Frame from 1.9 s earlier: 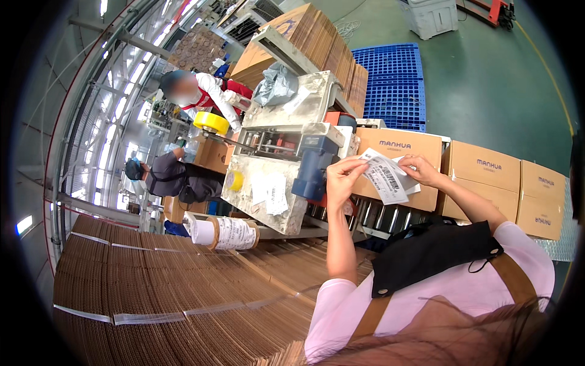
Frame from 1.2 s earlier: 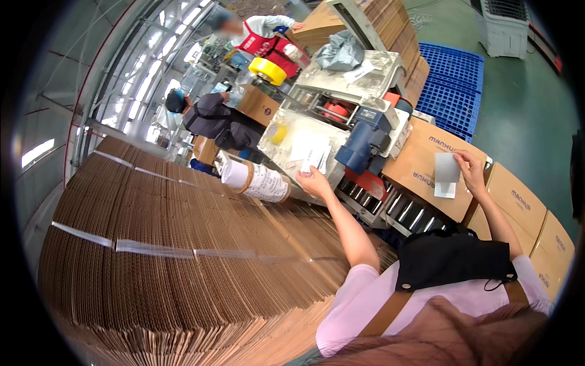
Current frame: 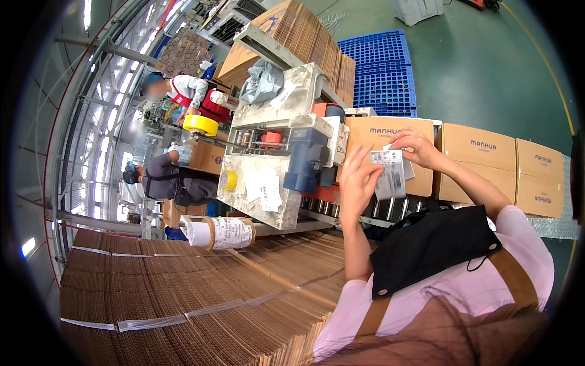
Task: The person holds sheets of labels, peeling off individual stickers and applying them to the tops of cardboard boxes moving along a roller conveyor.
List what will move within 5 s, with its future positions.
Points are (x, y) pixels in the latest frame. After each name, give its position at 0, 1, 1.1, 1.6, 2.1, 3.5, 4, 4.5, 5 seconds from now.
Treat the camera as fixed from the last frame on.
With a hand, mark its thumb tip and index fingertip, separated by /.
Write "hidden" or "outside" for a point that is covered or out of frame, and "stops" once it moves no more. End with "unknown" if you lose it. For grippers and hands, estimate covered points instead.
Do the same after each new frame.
folded strip of barcode labels: (397, 168) (465, 166) (478, 162) (484, 178) (479, 179) (391, 166) (387, 160) (381, 166) (385, 159)
white barcode label: (388, 174) (287, 144) (239, 188) hidden hidden hidden hidden hidden hidden
white barcode label: hidden hidden hidden hidden hidden hidden (380, 154) (331, 156) (262, 194)
left hand: (378, 169)/(378, 165) (284, 164)/(279, 162) (248, 198)/(245, 199) (375, 163)/(370, 159) (477, 182)/(478, 178) (364, 198)/(364, 191) (360, 156)/(360, 149) (312, 166)/(308, 162) (275, 203)/(266, 206)
right hand: (400, 154)/(393, 149) (464, 141)/(459, 140) (483, 133)/(478, 136) (496, 158)/(493, 163) (481, 158)/(480, 161) (399, 162)/(394, 156) (392, 154)/(386, 151) (377, 154)/(376, 154) (385, 137)/(384, 137)

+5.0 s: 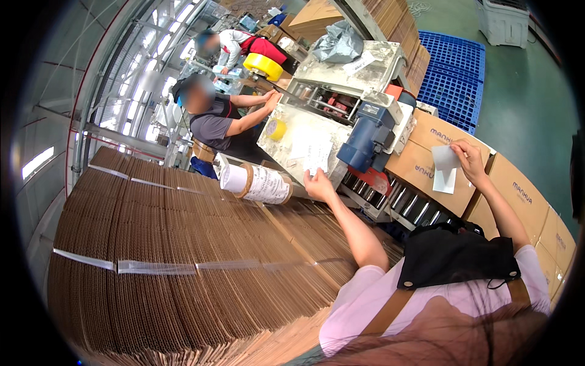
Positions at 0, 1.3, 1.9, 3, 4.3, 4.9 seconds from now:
folded strip of barcode labels: (445, 168) (448, 172) (445, 172) (507, 219) (454, 174) (464, 179)
white barcode label: (316, 156) (330, 151) hidden hidden hidden hidden
white barcode label: hidden hidden (391, 146) (326, 156) stops
left hand: (322, 168)/(312, 167) (432, 164)/(435, 159) (363, 147)/(361, 144) (504, 216)/(510, 191) (435, 153)/(436, 148) (447, 154)/(450, 148)
right hand: (453, 147)/(452, 147) (453, 169)/(449, 161) (452, 159)/(450, 160) (519, 229)/(527, 219) (452, 191)/(465, 164) (460, 158)/(456, 152)

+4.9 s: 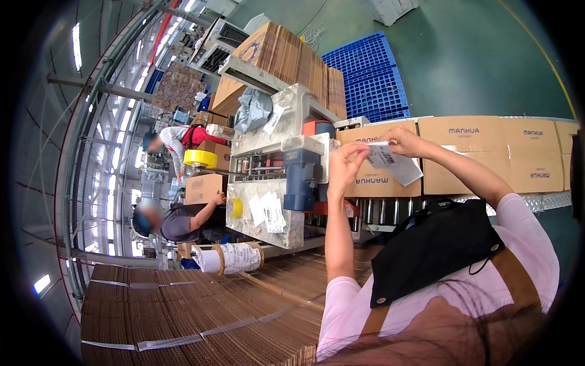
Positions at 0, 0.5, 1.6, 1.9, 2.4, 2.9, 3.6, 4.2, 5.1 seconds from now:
folded strip of barcode labels: (398, 164) (398, 162) (402, 167) (403, 164) (403, 168) (399, 161) (403, 152) (392, 154) (397, 170)
white barcode label: (382, 156) (352, 141) (274, 214) stops
white barcode label: hidden hidden hidden hidden (394, 190) (385, 151) (265, 121) (274, 118) (274, 118)
left hand: (367, 154)/(367, 148) (326, 144)/(322, 139) (389, 165)/(366, 149) (391, 170)/(386, 158) (377, 192)/(374, 185) (362, 153)/(361, 147) (258, 139)/(251, 141) (380, 155)/(385, 150) (374, 168)/(374, 162)
right hand: (387, 149)/(381, 146) (383, 137)/(383, 141) (408, 181)/(401, 170) (422, 181)/(418, 148) (413, 150)/(408, 147) (401, 147)/(396, 145) (404, 122)/(403, 125) (403, 161)/(399, 157) (400, 150)/(395, 147)

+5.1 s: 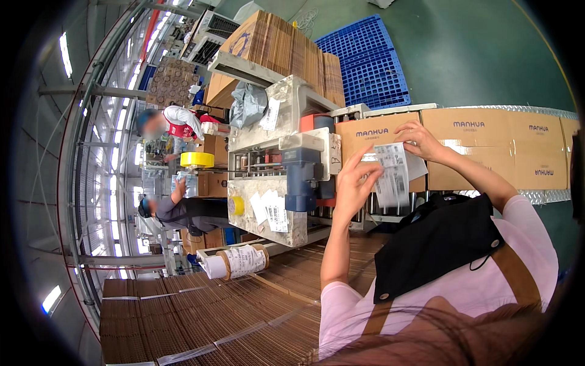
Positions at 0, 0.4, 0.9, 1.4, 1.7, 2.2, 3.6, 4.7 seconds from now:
folded strip of barcode labels: (400, 169) (405, 159) (401, 154) (404, 160) (405, 168) (402, 170) (398, 152) (403, 177)
white barcode label: (391, 174) (373, 144) (261, 116) (273, 114) (273, 114) (273, 114) hidden hidden
white barcode label: hidden hidden hidden hidden (398, 177) (392, 208) (276, 114) (277, 114)
left hand: (377, 170)/(377, 164) (347, 143)/(347, 137) (256, 132)/(254, 131) (378, 151)/(383, 142) (390, 170)/(379, 144) (372, 205)/(374, 200) (265, 131)/(263, 132) (363, 207)/(365, 201)
right hand: (404, 146)/(398, 143) (400, 147)/(397, 146) (398, 133)/(396, 133) (403, 159)/(399, 155) (421, 182)/(418, 147) (413, 150)/(409, 146) (398, 136)/(397, 134) (413, 167)/(405, 160)

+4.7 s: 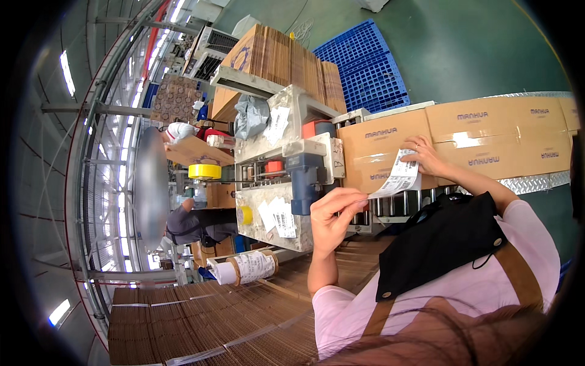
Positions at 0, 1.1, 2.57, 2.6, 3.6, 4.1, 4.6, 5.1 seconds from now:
folded strip of barcode labels: (403, 174) (458, 152) (441, 144) (440, 144) (380, 130) (338, 113) (270, 131) (278, 125)
white barcode label: (386, 189) (332, 97) (277, 125) (277, 125) (277, 125) (277, 125) hidden hidden
stack of plain white sheets: (266, 215) (266, 215) (266, 215) (266, 215) (266, 215) (266, 215) (266, 215) (278, 211)
left hand: (363, 203)/(364, 197) (310, 109)/(310, 108) (436, 127)/(435, 108) (433, 131)/(433, 111) (354, 156)/(354, 147) (319, 96)/(311, 91) (268, 144)/(259, 147) (279, 212)/(273, 218)
right hand: (413, 164)/(405, 158) (450, 115)/(447, 118) (460, 161)/(473, 111) (454, 159)/(466, 111) (390, 74)/(375, 71) (358, 111)/(344, 66) (395, 109)/(391, 97) (397, 127)/(393, 122)

